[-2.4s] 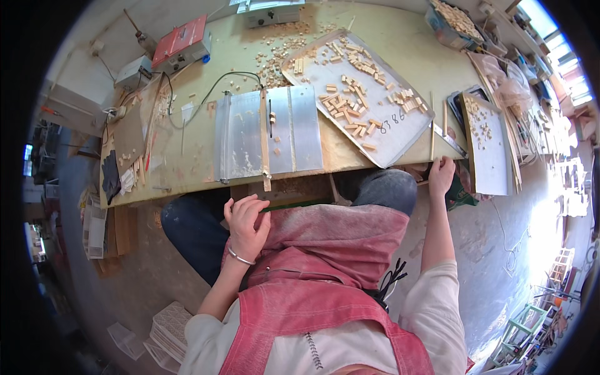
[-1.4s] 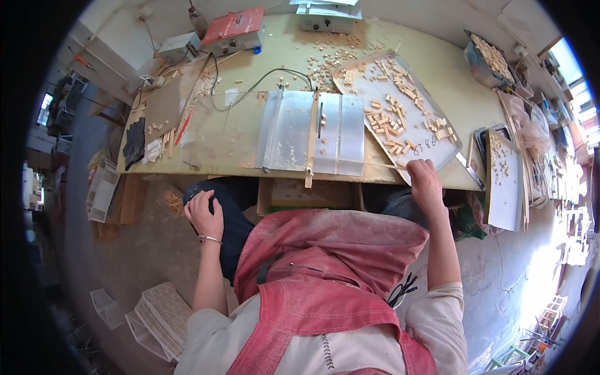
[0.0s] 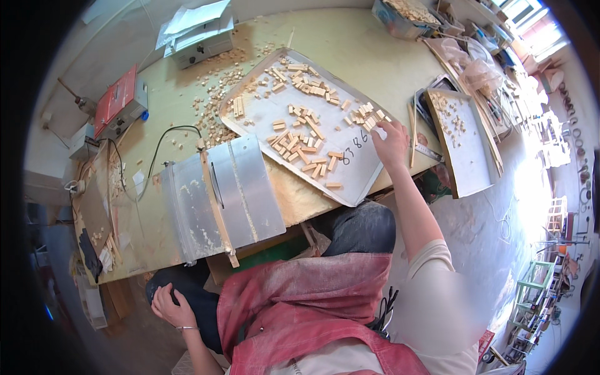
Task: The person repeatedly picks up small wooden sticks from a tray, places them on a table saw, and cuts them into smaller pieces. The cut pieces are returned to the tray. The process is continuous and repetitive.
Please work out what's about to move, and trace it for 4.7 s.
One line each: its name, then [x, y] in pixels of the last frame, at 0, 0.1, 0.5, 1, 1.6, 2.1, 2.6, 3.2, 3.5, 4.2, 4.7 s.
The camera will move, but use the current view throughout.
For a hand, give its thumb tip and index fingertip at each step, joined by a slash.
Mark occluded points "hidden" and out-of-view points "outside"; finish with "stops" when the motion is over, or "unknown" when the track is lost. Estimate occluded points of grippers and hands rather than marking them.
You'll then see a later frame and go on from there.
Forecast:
bunch of small wooden blocks: [370, 123] [370, 123] [373, 122] [372, 123] [266, 218] [229, 233] [233, 229] [233, 228] [230, 221] [224, 201] [222, 190]
left hand: [174, 292]/[168, 286] [174, 291]/[169, 285] [175, 291]/[169, 285] [175, 291]/[169, 285] [182, 283]/[172, 274] [241, 240]/[225, 209] [240, 233]/[230, 210] [240, 230]/[228, 208] [234, 223]/[225, 205] [230, 208]/[221, 189] [228, 198]/[219, 180]
right hand: [374, 133]/[379, 126] [370, 132]/[373, 126] [370, 135]/[371, 129] [370, 133]/[380, 122] [277, 219]/[272, 196] [252, 228]/[243, 209] [253, 223]/[250, 217] [251, 228]/[244, 210] [248, 224]/[242, 205] [241, 205]/[237, 188] [237, 194]/[234, 176]

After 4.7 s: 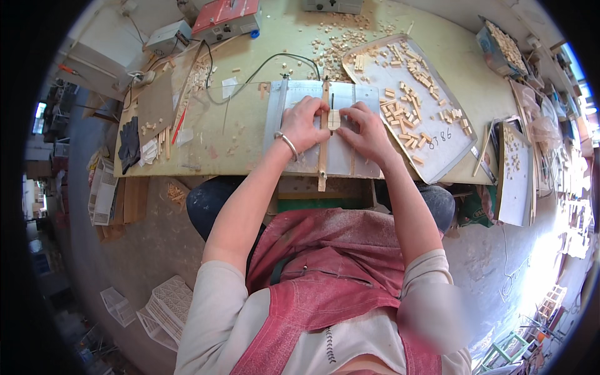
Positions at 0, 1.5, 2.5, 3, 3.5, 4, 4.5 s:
bunch of small wooden blocks: [334, 120] [332, 143] [332, 124] [333, 117] stops
left hand: [327, 132]/[324, 113] [324, 152]/[323, 132] [325, 134]/[322, 115] [326, 129]/[323, 110] [323, 170]/[322, 156] [318, 197]/[325, 186] [311, 219]/[316, 209]
right hand: [340, 131]/[341, 116] [336, 152]/[340, 141] [424, 151]/[424, 150] [420, 149]/[421, 148] [421, 149]/[422, 149] [455, 155]/[454, 151] [450, 121]/[453, 120]

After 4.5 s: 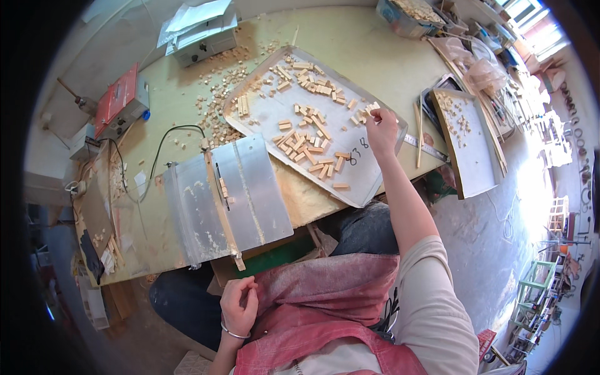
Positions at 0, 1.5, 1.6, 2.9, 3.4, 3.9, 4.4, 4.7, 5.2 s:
bunch of small wooden blocks: hidden [382, 125] [381, 125] [379, 140] [240, 230] stops
left hand: [252, 290]/[251, 281] [258, 284]/[258, 276] [258, 285]/[258, 276] [254, 285]/[256, 279] [232, 259]/[221, 242] [248, 234]/[239, 210] stops
right hand: [369, 118]/[372, 115] [379, 134]/[386, 124] [378, 136]/[384, 126] [372, 148]/[383, 134] [253, 234]/[247, 207] [258, 228]/[253, 210] [261, 234]/[250, 214] [262, 233]/[250, 212] [259, 239]/[254, 234]

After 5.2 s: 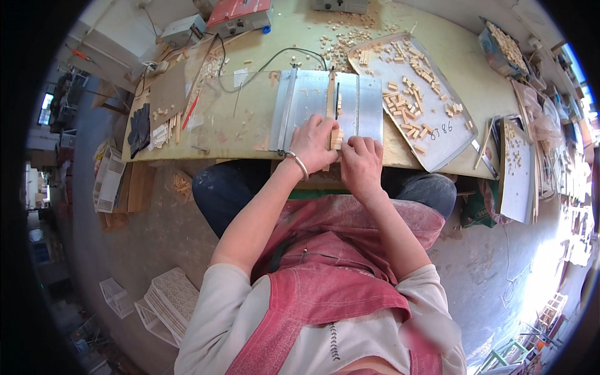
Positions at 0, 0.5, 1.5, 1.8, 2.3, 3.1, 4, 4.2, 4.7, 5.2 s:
bunch of small wooden blocks: [337, 139] [336, 139] [337, 139] [336, 138] [337, 132] [338, 115] [339, 112] [341, 128] [335, 132] [336, 123]
left hand: [333, 151]/[333, 128] [333, 152]/[333, 129] [327, 149]/[326, 132] [325, 146]/[326, 126] [330, 144]/[330, 124] [331, 127]/[329, 111] [330, 129]/[330, 109] [327, 148]/[329, 130] [331, 145]/[328, 124] [331, 134]/[329, 115]
right hand: [345, 156]/[344, 150] [347, 156]/[345, 152] [345, 149]/[345, 129] [345, 151]/[343, 131] [344, 146]/[342, 126] [345, 128]/[342, 109] [347, 121]/[349, 105] [347, 137]/[349, 120] [340, 146]/[342, 128] [393, 142]/[396, 135]

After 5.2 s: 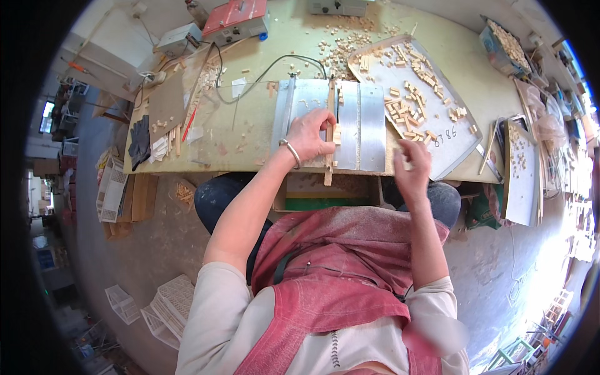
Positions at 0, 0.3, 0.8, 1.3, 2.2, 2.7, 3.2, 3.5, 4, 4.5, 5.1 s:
long thin wooden stick: [487, 150] [487, 150] [487, 150] [487, 150] [488, 150] [485, 162] [443, 149] [395, 138] [392, 131] [390, 93] [403, 71]
bunch of small wooden blocks: [337, 135] [337, 129] [338, 120] [340, 117] [343, 113] [343, 113] [343, 113] [343, 113] [343, 113] hidden hidden
left hand: [333, 145]/[330, 125] [333, 141]/[332, 120] [330, 132]/[329, 112] [331, 126]/[329, 107] [327, 194]/[332, 180] [226, 198]/[220, 186] [228, 207]/[221, 198] [226, 210]/[219, 200] [230, 208]/[224, 197] unknown
right hand: [396, 152]/[400, 145] [454, 157]/[456, 151] [458, 156]/[459, 151] [457, 154]/[457, 149] [475, 171]/[484, 169] [483, 176]/[483, 174] [484, 175]/[483, 164] [456, 157]/[450, 154] [442, 136]/[437, 137] [440, 114]/[435, 113] [443, 108]/[437, 106]

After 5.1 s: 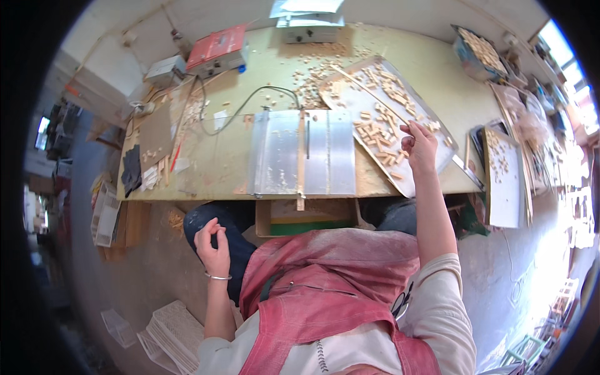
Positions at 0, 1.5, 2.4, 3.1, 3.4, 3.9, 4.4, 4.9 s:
long thin wooden stick: [370, 94] [461, 146] stops
bunch of small wooden blocks: [432, 127] [432, 127] [432, 127] [430, 128] [430, 128] [410, 148] [312, 176] [309, 178]
left hand: [220, 231]/[215, 219] [198, 213]/[186, 201] [200, 213]/[188, 202] [200, 214]/[189, 202] [201, 214]/[189, 202] [203, 212]/[192, 201] [302, 200]/[297, 172] [311, 189]/[309, 167]
right hand: [413, 125]/[408, 123] [451, 151]/[455, 146] [443, 149]/[448, 147] [428, 133]/[439, 129] [427, 132]/[440, 128] [404, 162]/[413, 145] [320, 188]/[319, 163] [321, 185]/[321, 177]

